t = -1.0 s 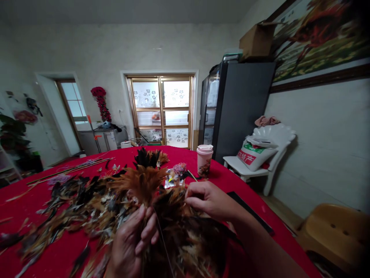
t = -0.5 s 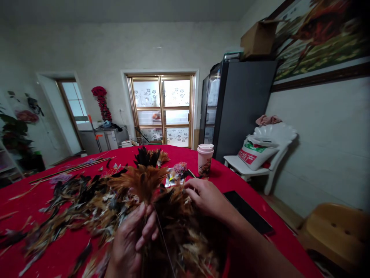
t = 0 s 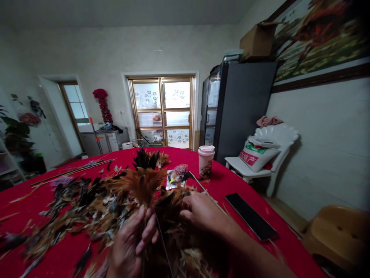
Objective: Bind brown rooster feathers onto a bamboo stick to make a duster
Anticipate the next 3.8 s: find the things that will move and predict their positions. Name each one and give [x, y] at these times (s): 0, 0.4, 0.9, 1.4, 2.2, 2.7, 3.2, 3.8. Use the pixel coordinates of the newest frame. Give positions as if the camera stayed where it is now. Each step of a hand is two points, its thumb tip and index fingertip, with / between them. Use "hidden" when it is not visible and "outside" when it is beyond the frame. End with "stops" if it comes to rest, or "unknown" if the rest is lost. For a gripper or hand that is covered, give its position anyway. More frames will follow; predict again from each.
brown and black feather duster on bamboo stick: [144, 190] [145, 191] [153, 193] [162, 197] [170, 199] [169, 199] [159, 193] [166, 196]
brown rooster feather: hidden [177, 202] [183, 210] [180, 212] [174, 217] hidden hidden hidden
left hand: [148, 207]/[150, 220] [149, 205]/[151, 219] [154, 208]/[157, 222] [161, 213]/[164, 230] [168, 219]/[179, 233] [169, 219]/[173, 239] [160, 211]/[162, 231] unknown
right hand: [185, 212]/[188, 215] [182, 204]/[183, 208] [185, 206]/[184, 205] [182, 210]/[184, 207] [181, 214]/[180, 221] [178, 211]/[177, 214] [171, 237]/[159, 232] [175, 223]/[167, 233]

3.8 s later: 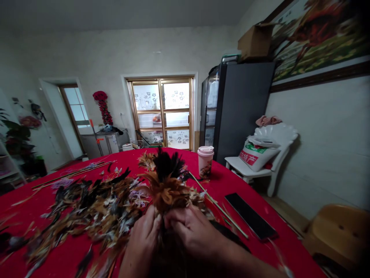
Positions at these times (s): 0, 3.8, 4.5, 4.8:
brown and black feather duster on bamboo stick: [166, 196] [162, 196] [163, 197] [155, 194]

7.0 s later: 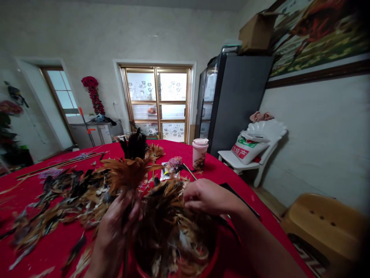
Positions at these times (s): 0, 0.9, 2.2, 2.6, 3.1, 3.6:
brown and black feather duster on bamboo stick: [130, 177] [136, 178] [158, 188] [159, 188] [152, 185] [158, 185]
brown rooster feather: [178, 203] [171, 201] [160, 199] hidden hidden hidden
left hand: [136, 194]/[132, 206] [140, 194]/[139, 206] [158, 204]/[163, 217] [159, 205]/[163, 216] [155, 202]/[160, 213] [152, 203]/[156, 201]
right hand: [187, 205]/[187, 209] [178, 206]/[178, 209] [161, 202]/[163, 202] [160, 203]/[163, 206] [156, 212]/[151, 207] [164, 206]/[161, 214]

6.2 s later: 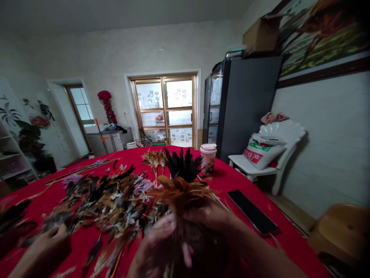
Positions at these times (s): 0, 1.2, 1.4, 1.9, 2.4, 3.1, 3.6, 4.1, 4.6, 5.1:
brown and black feather duster on bamboo stick: [179, 198] [166, 192] [156, 187] [145, 183] [143, 182] [143, 181] [145, 181] [148, 182] [157, 187] [165, 191]
thin white thread: hidden hidden [173, 203] [190, 241] hidden hidden hidden hidden hidden hidden
dark brown rooster feather: hidden hidden hidden hidden hidden hidden hidden hidden [180, 190] [184, 180]
left hand: [178, 222]/[188, 231] [168, 212]/[170, 211] [161, 207]/[165, 212] [152, 204]/[151, 208] [149, 202]/[150, 207] [150, 202]/[151, 206] [151, 201]/[150, 207] [153, 200]/[153, 207] [160, 203]/[161, 213] [167, 207]/[168, 219]

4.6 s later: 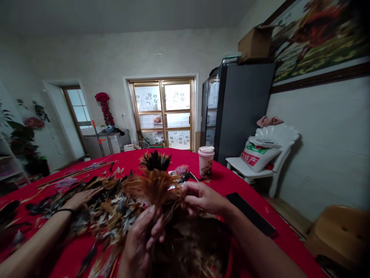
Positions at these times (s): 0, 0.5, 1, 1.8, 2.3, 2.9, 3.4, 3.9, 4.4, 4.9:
brown and black feather duster on bamboo stick: [154, 190] [163, 194] [164, 195] [165, 194] [164, 193] [163, 194] [161, 193] [163, 194] [170, 198] [171, 198]
dark brown rooster feather: [178, 193] [182, 183] [183, 181] [192, 172] [189, 172] [196, 180] [200, 180] [198, 188] [191, 213] [186, 224]
left hand: [158, 207]/[158, 217] [164, 210]/[166, 223] [165, 211]/[167, 222] [165, 212]/[167, 224] [164, 211]/[165, 223] [162, 210]/[165, 221] [162, 210]/[166, 221] [163, 212]/[166, 222] [171, 217]/[175, 228] [173, 220]/[173, 236]
right hand: [184, 201]/[185, 199] [186, 191]/[185, 190] [186, 187]/[188, 190] [189, 182]/[189, 187] [188, 182]/[193, 189] [185, 187]/[189, 189] [186, 187]/[189, 192] [183, 198]/[185, 204] [179, 211]/[178, 219] [176, 218]/[176, 222]

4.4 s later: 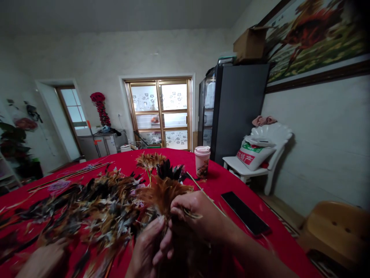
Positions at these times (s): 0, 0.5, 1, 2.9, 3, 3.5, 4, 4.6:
brown and black feather duster on bamboo stick: [165, 198] [166, 199] [155, 193] [169, 191] [169, 191] [160, 193] [143, 221] [167, 186]
dark brown rooster feather: [186, 212] [181, 224] hidden hidden hidden hidden hidden hidden
left hand: [166, 218]/[170, 228] [168, 220]/[168, 236] [158, 212]/[158, 228] [164, 215]/[167, 206] [166, 213]/[166, 205] [150, 204]/[154, 200] [131, 207]/[129, 198] [166, 211]/[176, 219]
right hand: [174, 212]/[173, 219] [171, 219]/[171, 222] [171, 212]/[165, 213] [166, 203]/[164, 205] [169, 199]/[171, 202] [168, 209]/[176, 213] [158, 235]/[162, 238] [171, 203]/[172, 205]

